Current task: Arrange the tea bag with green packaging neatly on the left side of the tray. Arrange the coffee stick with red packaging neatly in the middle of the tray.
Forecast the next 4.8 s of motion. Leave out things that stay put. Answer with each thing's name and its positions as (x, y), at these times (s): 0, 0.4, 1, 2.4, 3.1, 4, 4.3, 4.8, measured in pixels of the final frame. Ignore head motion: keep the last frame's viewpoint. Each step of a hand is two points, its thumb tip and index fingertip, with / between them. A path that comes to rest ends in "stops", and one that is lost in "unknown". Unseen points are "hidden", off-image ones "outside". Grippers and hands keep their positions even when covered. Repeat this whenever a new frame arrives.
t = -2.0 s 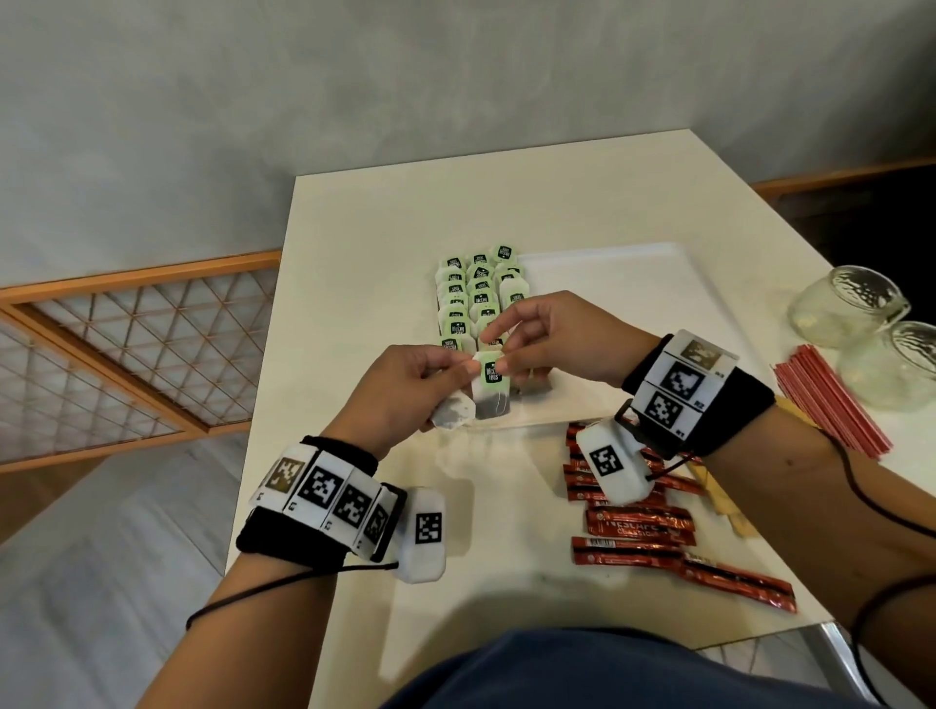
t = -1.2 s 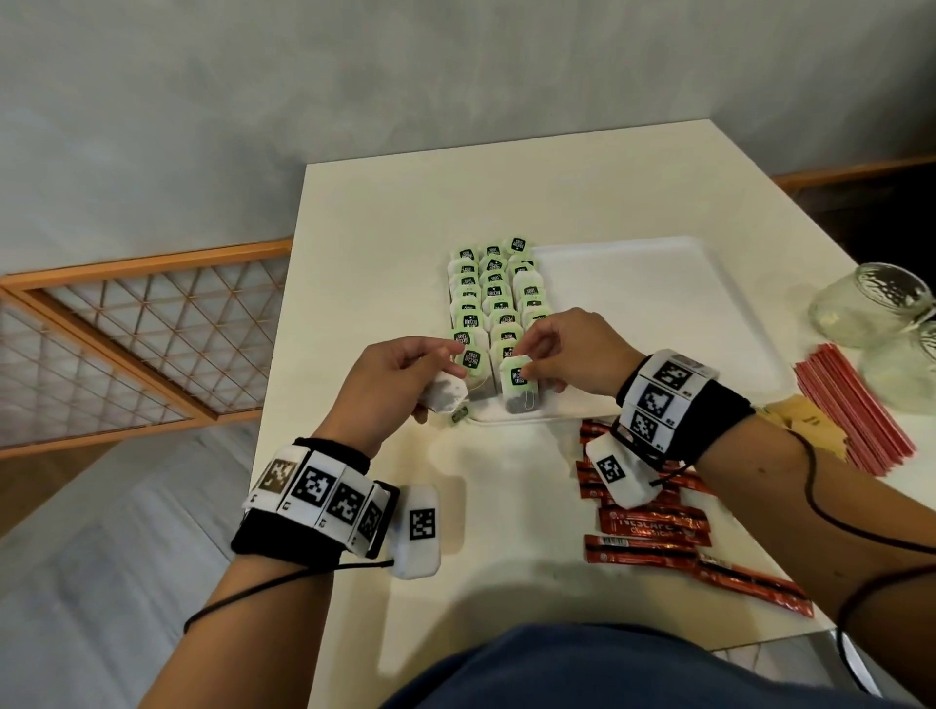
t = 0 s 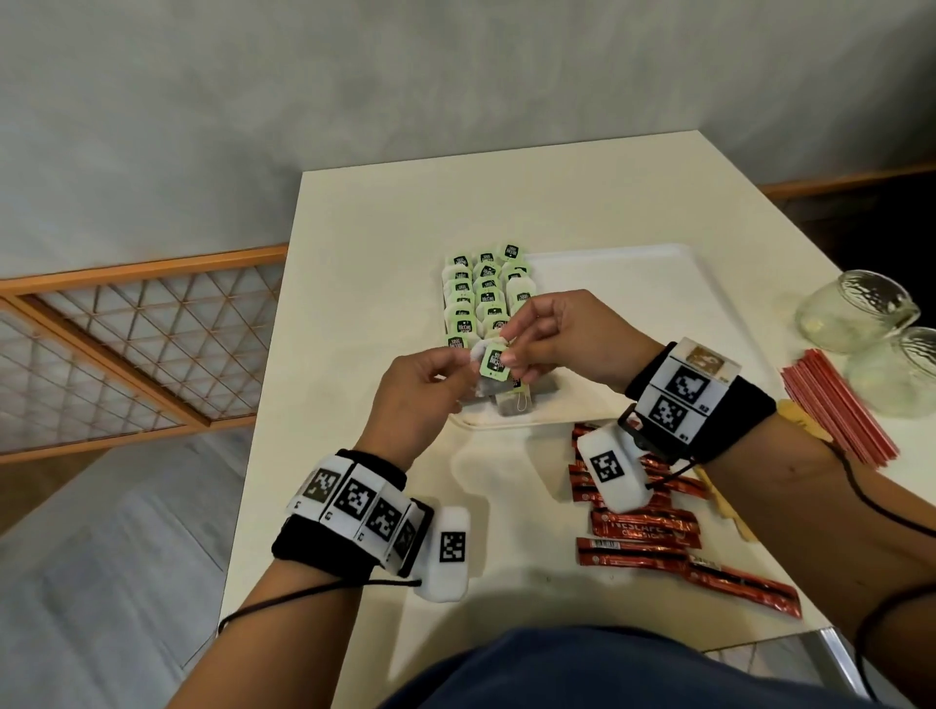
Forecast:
green-tagged tea bag: (493, 363) (495, 367) (539, 365) (545, 374) stops
red Nescafe coffee stick: hidden hidden hidden hidden hidden (693, 450) (700, 431) (686, 380)
left hand: (474, 364)/(482, 360) (483, 360)/(490, 374) (467, 381)/(461, 382) (467, 367)/(447, 364) (496, 348)/(492, 341) (689, 452)/(666, 418) (686, 440)/(647, 441) (666, 334)/(658, 332)
right hand: (504, 361)/(505, 342) (498, 363)/(494, 339) (550, 356)/(564, 365) (513, 383)/(522, 371) (563, 336)/(574, 329) (690, 472)/(684, 440) (690, 445)/(689, 442) (686, 400)/(694, 412)

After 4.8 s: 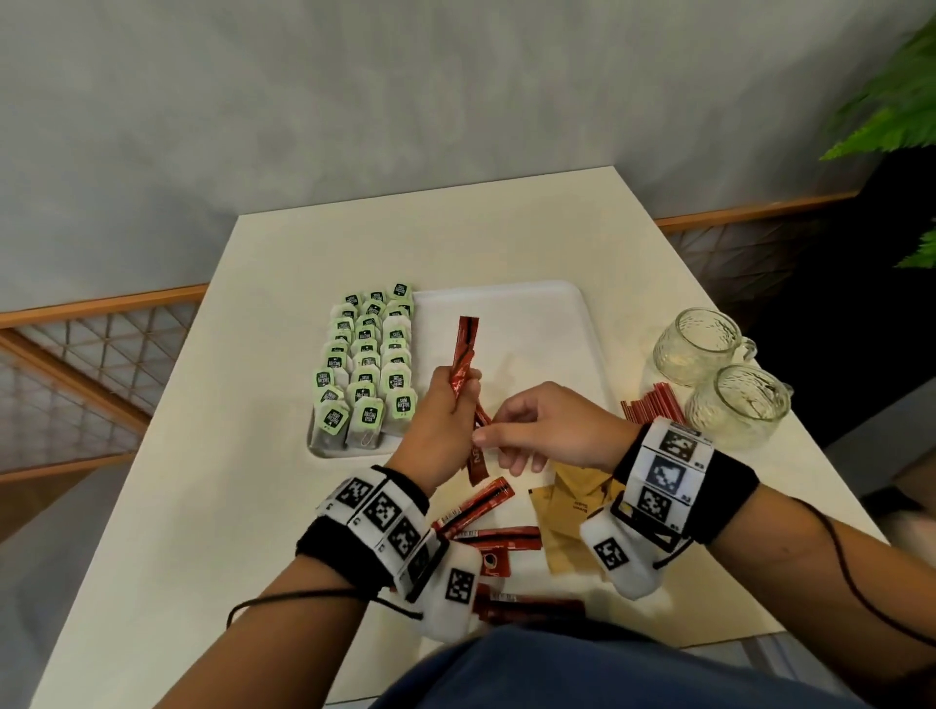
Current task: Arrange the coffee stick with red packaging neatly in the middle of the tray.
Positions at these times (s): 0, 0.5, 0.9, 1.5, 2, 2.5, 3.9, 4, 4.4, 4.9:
red Nescafe coffee stick: (481, 418) (490, 370) (478, 353) (484, 336) (469, 303) (462, 310) (446, 300) stops
red Nescafe coffee stick: (465, 345) (451, 344) (426, 323) (486, 307) (424, 288) (358, 276) (447, 305) (449, 310) (436, 296) (468, 325)
red Nescafe coffee stick: (459, 373) (421, 357) (394, 335) (456, 342) (400, 301) (341, 281) (406, 290) (404, 293) (366, 291) (353, 281)
left hand: (474, 374)/(478, 372) (473, 366)/(445, 385) (441, 327)/(446, 356) (493, 357)/(480, 371) (450, 303)/(433, 320) (358, 296)/(360, 307) (441, 299)/(436, 308) (439, 302)/(431, 311) (398, 292)/(397, 305) (380, 279)/(382, 284)
right hand: (475, 438)/(490, 449) (507, 376)/(487, 397) (496, 346)/(483, 347) (495, 312)/(495, 293) (479, 302)/(483, 310) (487, 307)/(484, 309) (453, 301)/(463, 298) (456, 307)/(464, 303) (493, 301)/(490, 300) (488, 316)/(492, 320)

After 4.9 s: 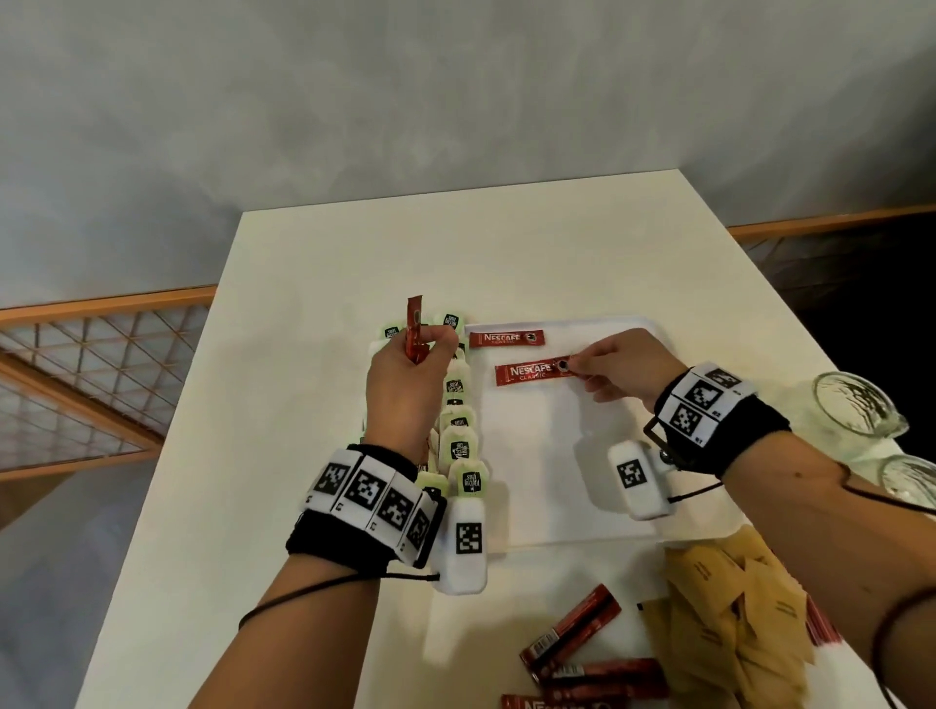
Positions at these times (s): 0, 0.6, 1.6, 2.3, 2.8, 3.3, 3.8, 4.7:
red Nescafe coffee stick: (535, 370) (509, 353) hidden (513, 358) stops
red Nescafe coffee stick: (414, 329) (440, 345) (548, 369) (514, 373) (512, 369) (520, 391) stops
red Nescafe coffee stick: hidden hidden hidden hidden hidden (503, 433) (544, 391) (527, 392)
left hand: (450, 328)/(452, 334) (463, 356)/(481, 374) (503, 362)/(500, 369) (429, 359)/(445, 350) (415, 351)/(438, 351) (458, 334)/(487, 359) (497, 364)/(492, 368) (510, 383)/(519, 405)
right hand: (568, 366)/(573, 371) (536, 339)/(556, 348) (590, 357)/(584, 360) (546, 366)/(560, 355) (543, 361)/(558, 353) (506, 437)/(511, 408) (564, 404)/(565, 407) (570, 380)/(568, 381)

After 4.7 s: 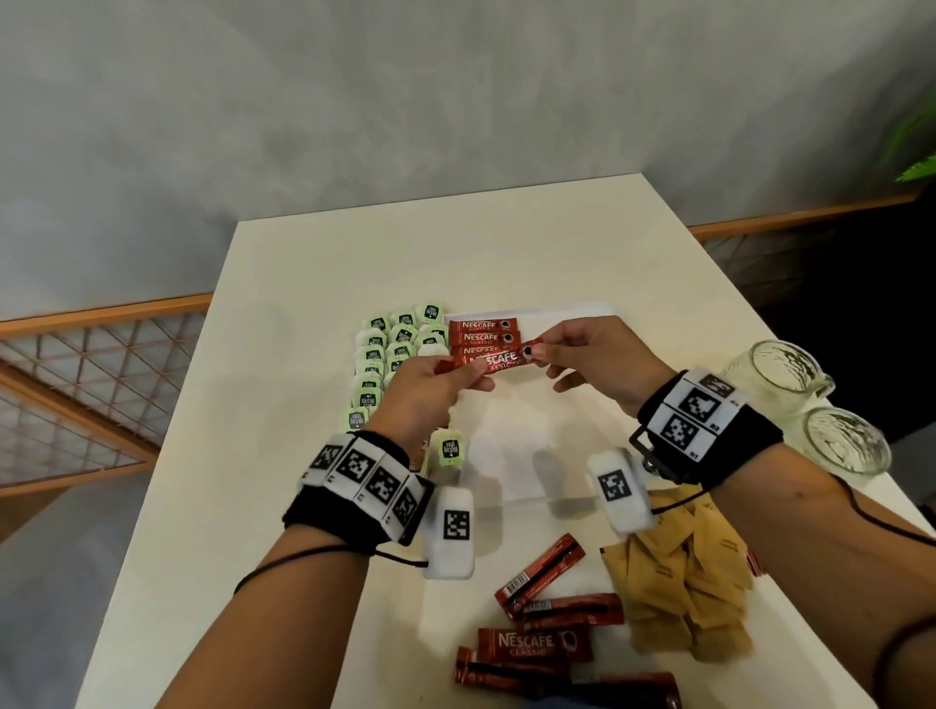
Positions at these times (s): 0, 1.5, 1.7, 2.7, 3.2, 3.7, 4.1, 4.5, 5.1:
red Nescafe coffee stick: hidden (469, 404) (483, 400) (538, 344) (537, 345) (497, 364) (503, 384) stops
red Nescafe coffee stick: hidden hidden hidden hidden hidden hidden hidden (439, 414) (514, 375)
left hand: (480, 354)/(488, 374) (437, 316)/(470, 337) (446, 313)/(483, 335) (488, 356)/(494, 362) (495, 355)/(497, 365) (452, 348)/(459, 365) (419, 334)/(432, 341) (437, 333)/(475, 343) (528, 406)/(520, 382)
right hand: (534, 351)/(533, 354) (481, 383)/(486, 390) (485, 411)/(485, 402) (507, 360)/(503, 352) (513, 360)/(513, 352) (534, 357)/(527, 357) (527, 377)/(543, 372) (519, 355)/(538, 355) (524, 366)/(529, 360)

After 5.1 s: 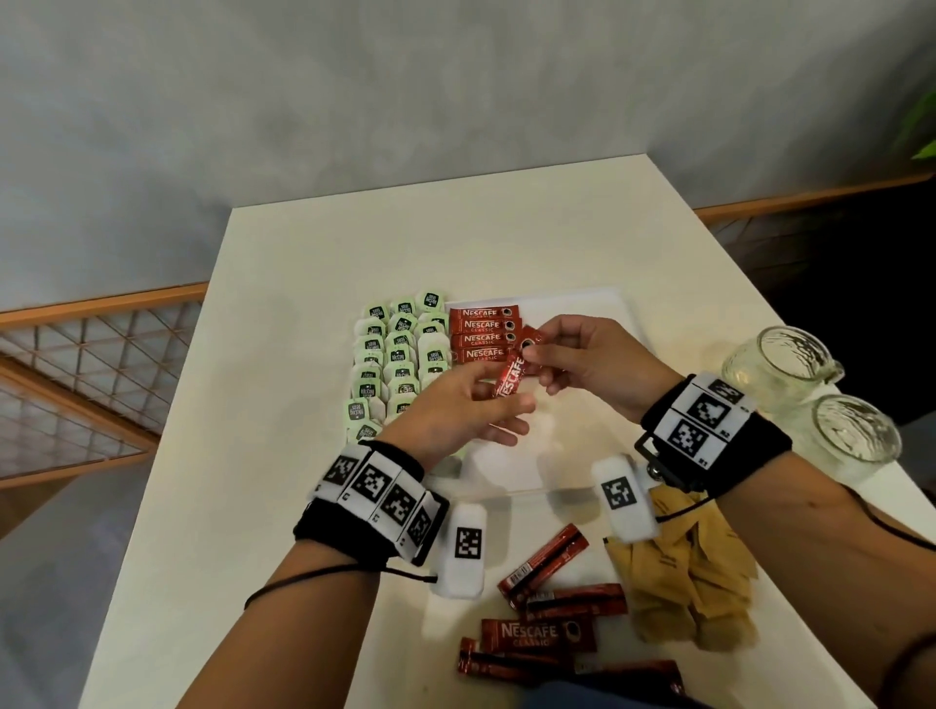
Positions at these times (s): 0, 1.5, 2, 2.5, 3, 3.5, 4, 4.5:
red Nescafe coffee stick: (516, 364) (501, 382) stops
red Nescafe coffee stick: (538, 634) (538, 634) (538, 634) (538, 634) (572, 592) (574, 524) (578, 512) (548, 466)
red Nescafe coffee stick: (543, 563) (543, 563) (543, 563) (553, 563) (565, 562) (530, 570) (535, 546) (489, 453)
left hand: (530, 396)/(522, 371) (432, 336)/(436, 355) (442, 339)/(442, 356) (585, 688)/(572, 555) (560, 608)/(550, 564) (536, 529)/(534, 506) (540, 551)/(527, 518) (533, 459)/(519, 457)
right hand: (526, 354)/(531, 348) (534, 367)/(544, 371) (541, 361)/(547, 369) (585, 584)/(584, 551) (593, 618)/(593, 596) (606, 549)/(611, 537) (612, 534)/(617, 520) (582, 492)/(583, 478)

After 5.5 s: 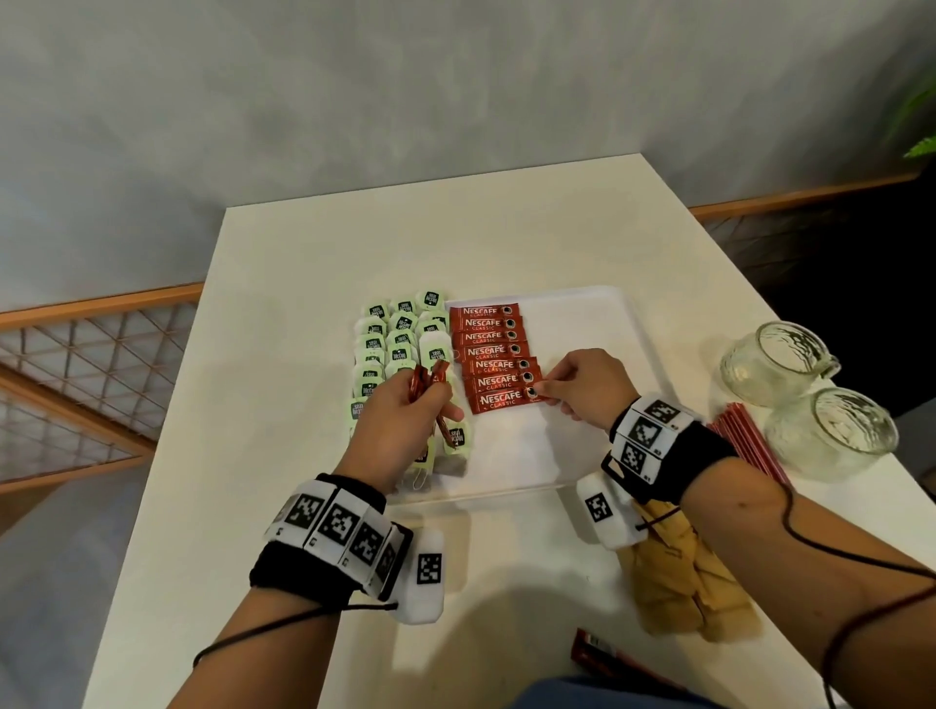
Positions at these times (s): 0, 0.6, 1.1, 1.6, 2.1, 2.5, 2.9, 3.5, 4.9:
red Nescafe coffee stick: (439, 392) (522, 400) (515, 401) (526, 399) (526, 400) (525, 423) (508, 415) hidden (507, 418)
red Nescafe coffee stick: (418, 386) (439, 391) (458, 395) (444, 396) (439, 388) (400, 370) (398, 372) (496, 421) (531, 443)
red Nescafe coffee stick: hidden hidden hidden hidden hidden hidden hidden (461, 364) (418, 390)
left hand: (442, 385)/(447, 392) (533, 414)/(519, 400) (512, 410)/(497, 416) (503, 400)/(489, 408) (472, 379)/(477, 384) (432, 359)/(440, 365) (427, 365)/(438, 368) (473, 337)/(522, 334) (440, 381)/(464, 388)
right hand: (535, 384)/(549, 388) (518, 369)/(527, 396) (545, 376)/(545, 382) (552, 391)/(549, 376) (564, 390)/(555, 394) (554, 416)/(564, 407) (530, 402)/(552, 394) (497, 432)/(501, 418) (562, 432)/(561, 428)

